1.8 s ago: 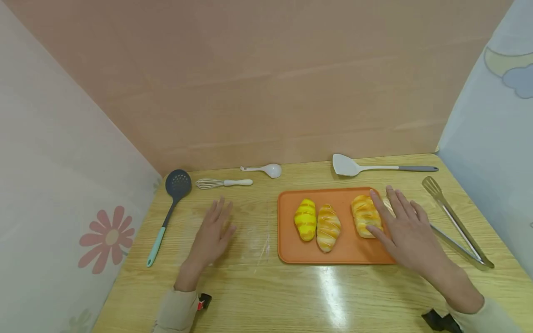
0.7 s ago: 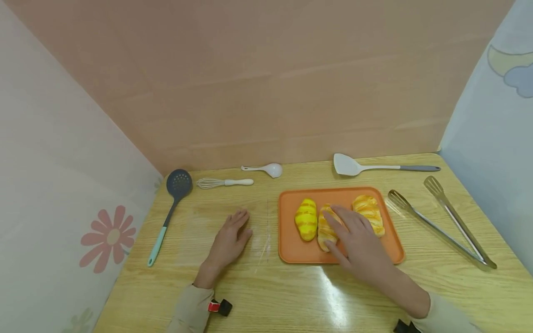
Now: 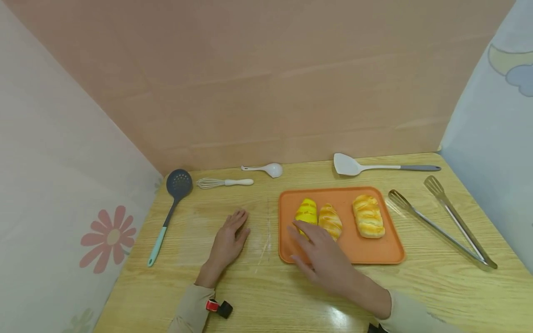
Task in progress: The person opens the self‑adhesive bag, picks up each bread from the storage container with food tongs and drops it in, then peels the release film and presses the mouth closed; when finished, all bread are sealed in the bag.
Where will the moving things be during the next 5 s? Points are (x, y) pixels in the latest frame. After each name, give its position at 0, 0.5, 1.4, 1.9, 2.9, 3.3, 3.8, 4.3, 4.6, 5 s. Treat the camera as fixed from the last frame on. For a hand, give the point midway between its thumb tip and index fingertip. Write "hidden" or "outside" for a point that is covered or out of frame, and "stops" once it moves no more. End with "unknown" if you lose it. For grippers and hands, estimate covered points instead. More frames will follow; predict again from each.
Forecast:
left hand: (251, 223) (252, 221) (252, 223) (246, 218) (245, 218) stops
right hand: (292, 244) (273, 252) (270, 257) (270, 260) (270, 256) (269, 258) (269, 256) (270, 253) (265, 248) (265, 250)

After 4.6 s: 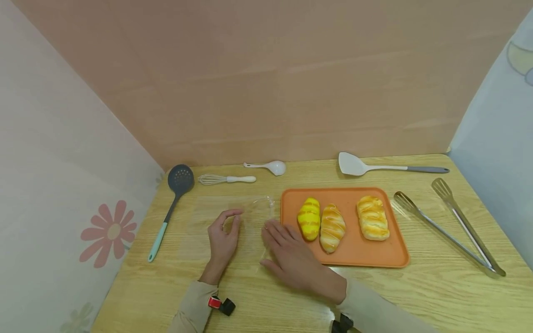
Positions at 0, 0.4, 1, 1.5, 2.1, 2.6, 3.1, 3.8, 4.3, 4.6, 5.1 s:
right hand: (266, 248) (266, 249) (266, 250) (276, 245) (314, 227) (366, 210) (419, 211) (454, 215) (463, 224) stops

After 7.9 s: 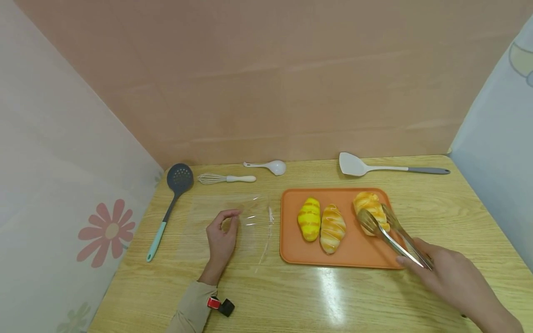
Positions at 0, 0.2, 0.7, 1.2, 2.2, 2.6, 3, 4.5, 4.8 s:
metal food tongs: (410, 253) (410, 251) (394, 244) (361, 244) (315, 251) (299, 246) (292, 241) (293, 245) (292, 246)
rectangular golden striped bread: (371, 214) (370, 209) (351, 203) (318, 208) (278, 224) (266, 225) (261, 225) (258, 230) (258, 231)
left hand: (241, 215) (240, 215) (241, 215) (241, 215) (241, 215) (242, 214) (241, 214) (256, 221) (255, 221)
right hand: (412, 250) (411, 247) (396, 244) (360, 245) (312, 251) (294, 244) (291, 246) (297, 257) (297, 256)

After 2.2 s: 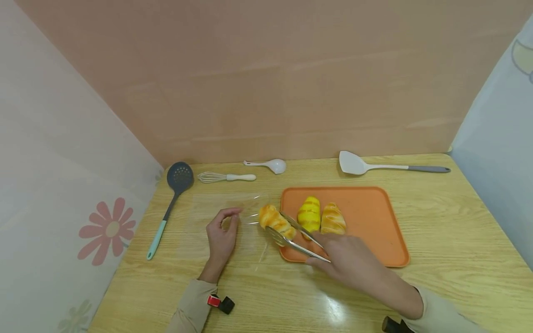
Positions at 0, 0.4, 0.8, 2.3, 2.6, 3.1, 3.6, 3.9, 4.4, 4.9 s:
metal food tongs: (314, 250) (299, 245) (292, 240) (292, 244) (291, 244) (292, 243) (284, 242) (277, 238) (273, 237) (267, 239)
rectangular golden striped bread: (277, 223) (266, 223) (261, 223) (258, 229) (258, 229) (256, 228) (248, 230) (241, 228) (240, 226) (236, 227)
left hand: (241, 214) (241, 213) (241, 213) (256, 219) (255, 220) (251, 214) stops
right hand: (311, 249) (294, 243) (291, 245) (296, 255) (296, 254) (298, 254) (291, 249) (283, 244) (282, 244) (276, 246)

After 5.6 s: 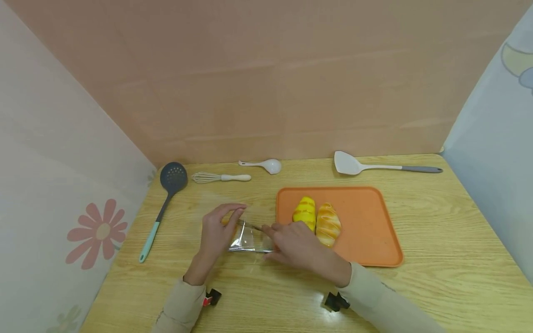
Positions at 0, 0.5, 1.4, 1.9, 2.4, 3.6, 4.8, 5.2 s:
metal food tongs: (260, 240) (258, 237) (253, 241) (251, 245) (253, 243) (262, 231) (269, 229) (278, 228)
rectangular golden striped bread: (222, 227) (211, 225) (202, 225) (204, 229) (204, 234) stops
left hand: (248, 211) (249, 212) (259, 217) (259, 218) (257, 217) (244, 211) (233, 206) (234, 205)
right hand: (267, 248) (266, 244) (258, 251) (255, 251) (262, 255) (267, 238) (274, 235) (282, 236)

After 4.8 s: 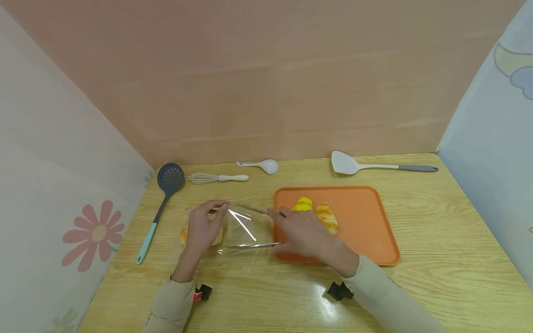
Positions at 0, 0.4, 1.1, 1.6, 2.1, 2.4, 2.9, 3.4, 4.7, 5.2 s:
metal food tongs: (266, 229) (276, 228) (300, 228) (328, 230) (354, 235) (364, 247) (369, 247) (383, 237) (376, 231) (359, 238)
pale orange-striped croissant: (327, 224) (327, 224) (327, 224) (327, 224) (327, 224) (327, 224) (326, 223) (329, 206) (327, 200) (305, 210)
right hand: (272, 236) (280, 236) (306, 235) (333, 235) (359, 240) (366, 250) (373, 253) (386, 243) (380, 236) (363, 246)

